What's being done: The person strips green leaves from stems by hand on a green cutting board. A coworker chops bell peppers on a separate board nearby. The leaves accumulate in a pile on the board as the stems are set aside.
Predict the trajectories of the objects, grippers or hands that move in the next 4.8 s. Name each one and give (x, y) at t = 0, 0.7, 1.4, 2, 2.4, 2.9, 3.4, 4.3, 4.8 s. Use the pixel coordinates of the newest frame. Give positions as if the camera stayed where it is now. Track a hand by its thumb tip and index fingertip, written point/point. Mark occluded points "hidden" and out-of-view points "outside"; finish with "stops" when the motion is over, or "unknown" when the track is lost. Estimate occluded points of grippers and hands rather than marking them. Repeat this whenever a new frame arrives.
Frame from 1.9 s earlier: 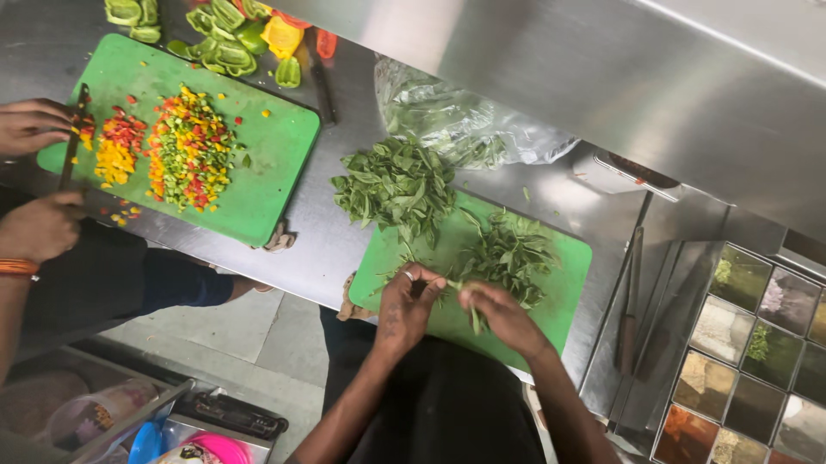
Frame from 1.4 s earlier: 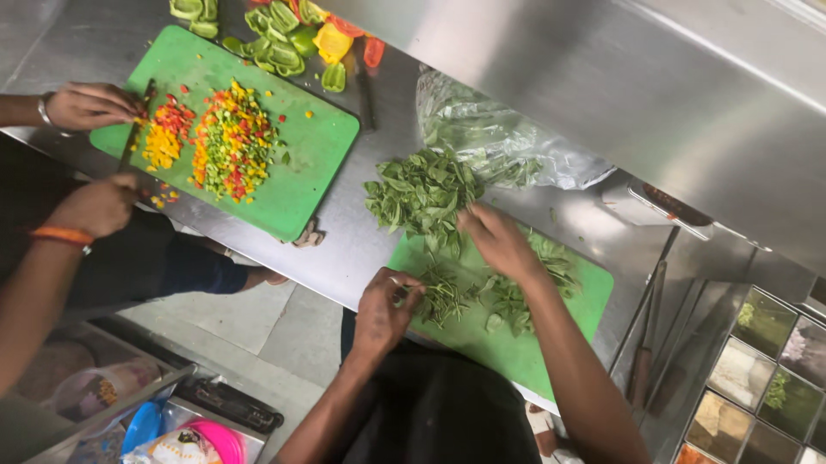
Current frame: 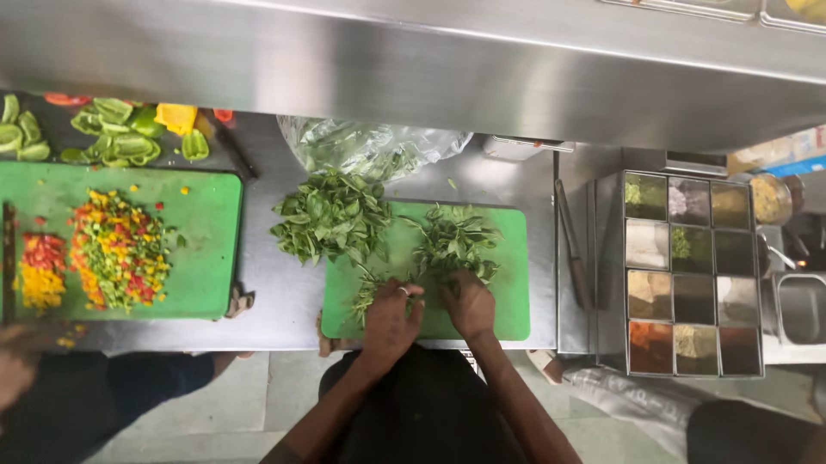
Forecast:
handful of green leaves: (449, 278) (466, 272) (435, 285) (480, 259) (465, 224) (489, 255) (453, 266) (463, 265) (491, 255)
left hand: (420, 302)/(418, 291) (447, 270)/(447, 272) (431, 286)/(424, 284) (390, 296)/(369, 305) (380, 276)/(366, 280) (451, 263)/(439, 242) (443, 264)/(437, 259) (402, 270)/(400, 269) (401, 286)/(389, 289)
right hand: (441, 290)/(452, 279) (475, 287)/(466, 260) (437, 292)/(442, 290) (475, 261)/(470, 257) (463, 228)/(462, 223) (478, 258)/(478, 248) (445, 275)/(450, 255) (465, 263)/(450, 260) (490, 230)/(493, 243)

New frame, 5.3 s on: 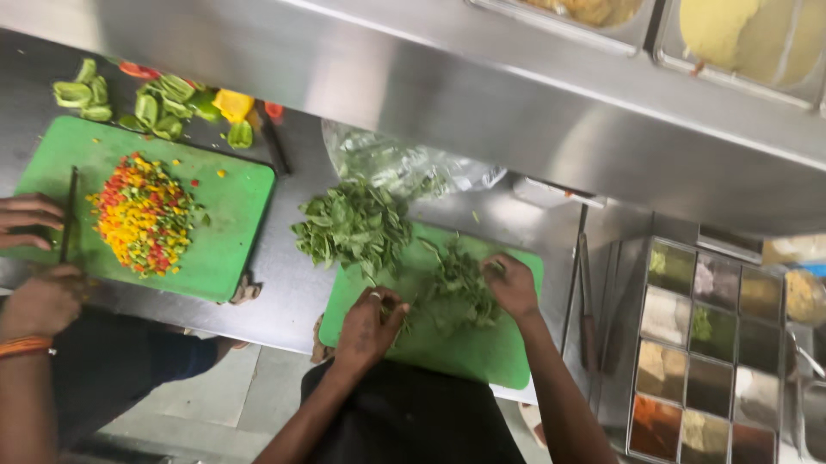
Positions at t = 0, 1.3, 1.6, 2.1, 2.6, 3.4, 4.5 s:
handful of green leaves: (496, 269) (396, 287) (372, 210) (367, 235) hidden hidden hidden
small bunch of green leaves: hidden hidden hidden hidden hidden (493, 318) (513, 334)
left hand: (405, 308)/(394, 302) (365, 288)/(363, 291) (364, 306)/(356, 300) (360, 327)/(349, 313) (374, 355)/(366, 343) (439, 306)/(431, 306) (471, 298)/(466, 294)
right hand: (483, 266)/(481, 263) (388, 274)/(390, 277) (360, 190)/(382, 182) (365, 235)/(357, 218) (454, 288)/(446, 279) (480, 317)/(482, 316) (512, 313)/(508, 327)

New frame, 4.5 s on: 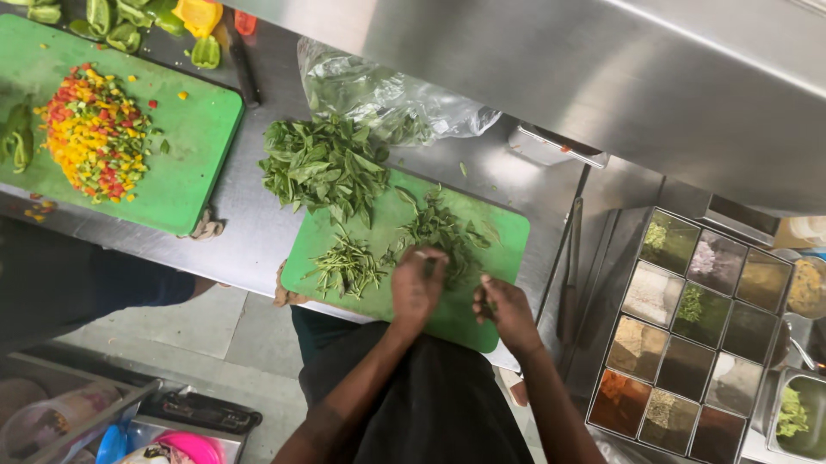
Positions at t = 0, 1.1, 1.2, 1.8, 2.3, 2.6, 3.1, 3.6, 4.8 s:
small bunch of green leaves: (485, 302) (434, 290) (435, 298) (486, 277) (470, 258) (493, 257) (511, 246) (494, 239) (481, 267)
left hand: (444, 259)/(440, 254) (431, 289)/(431, 288) (432, 295)/(431, 294) (373, 280)/(363, 255) (403, 292)/(399, 275) (411, 289)/(409, 273) (425, 285)/(420, 270) (437, 253)/(429, 257) (429, 293)/(423, 279)
right hand: (487, 280)/(481, 293) (439, 305)/(442, 293) (440, 313)/(440, 303) (482, 277)/(473, 274) (455, 256)/(454, 251) (482, 253)/(477, 249) (500, 243)/(511, 235) (494, 244)/(493, 230) (480, 253)/(469, 259)

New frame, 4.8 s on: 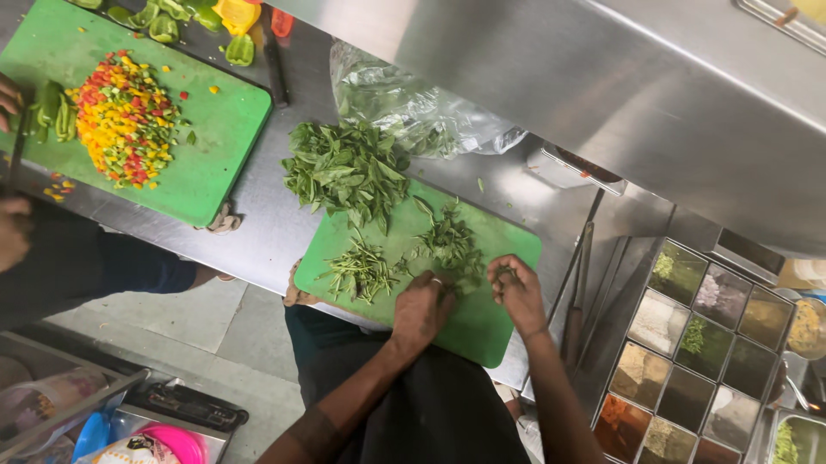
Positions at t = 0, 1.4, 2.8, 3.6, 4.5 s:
small bunch of green leaves: (503, 276) (437, 285) (373, 186) hidden hidden
left hand: (452, 298)/(447, 283) (422, 270)/(429, 279) (387, 292)/(387, 280) (425, 238)/(439, 214) (417, 235)/(420, 221)
right hand: (504, 262)/(492, 267) (439, 288)/(444, 281) (384, 188)/(371, 167) (465, 282)/(468, 268) (458, 216)/(460, 208)

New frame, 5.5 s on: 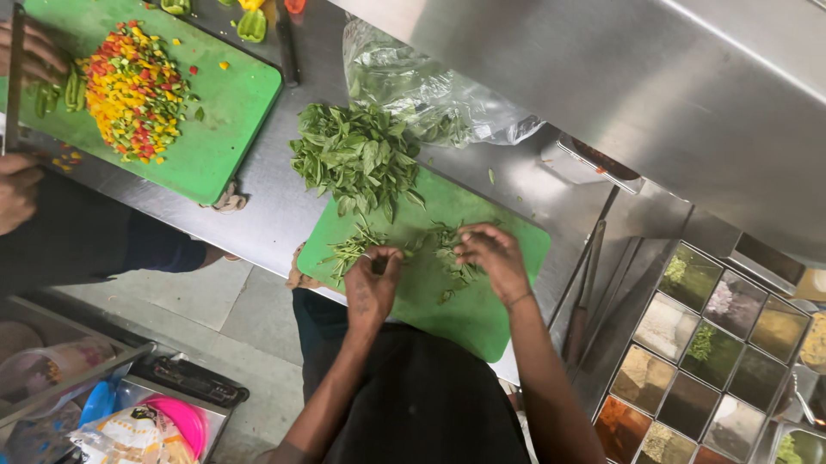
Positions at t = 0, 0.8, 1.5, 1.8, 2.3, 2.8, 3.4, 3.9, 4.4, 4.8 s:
small green leafy sprig: hidden hidden hidden hidden hidden (490, 263) (462, 261) (456, 269) (409, 218) (370, 141)
left hand: (399, 257)/(397, 255) (411, 265)/(406, 250) (455, 258)/(453, 249) (384, 258)/(384, 260) (442, 278)/(437, 274) (479, 266)/(478, 257) (456, 269)/(457, 267) (454, 267)/(455, 268) (365, 254)/(345, 236) (334, 157)/(323, 127)
right hand: (468, 235)/(463, 231) (407, 173)/(404, 162) (494, 269)/(495, 260) (468, 273)/(475, 257) (499, 275)/(503, 267) (503, 281)/(507, 269) (472, 263)/(465, 259) (457, 271)/(458, 280) (406, 206)/(406, 213) (384, 145)/(382, 121)

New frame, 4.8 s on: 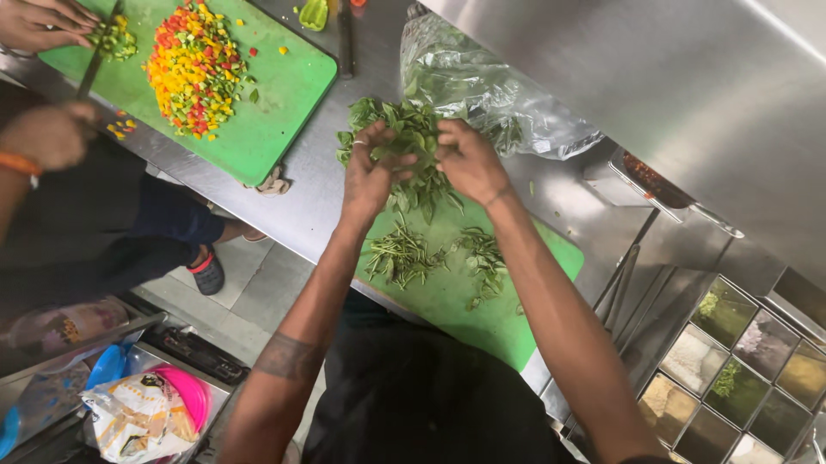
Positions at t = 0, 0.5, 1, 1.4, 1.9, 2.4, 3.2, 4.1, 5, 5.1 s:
small green leafy sprig: hidden hidden hidden hidden (514, 279) (507, 275) (490, 266) (483, 266) (469, 252) (462, 212)
left hand: (390, 158)/(382, 127) (449, 249)/(449, 236) (492, 257)/(492, 248) (480, 256)/(487, 245) (503, 271)/(508, 261) (506, 256)/(496, 250) (483, 260)/(481, 264) (484, 261)/(478, 258) (436, 281)/(429, 276) (434, 284)/(429, 276)
right hand: (440, 151)/(439, 126) (553, 277)/(561, 265) (529, 285)/(533, 271) (522, 288)/(525, 279) (528, 292)/(527, 286) (517, 289)/(520, 282) (495, 271)/(501, 260) (495, 270)/(487, 257) (478, 256)/(472, 264) (461, 216)/(468, 230)

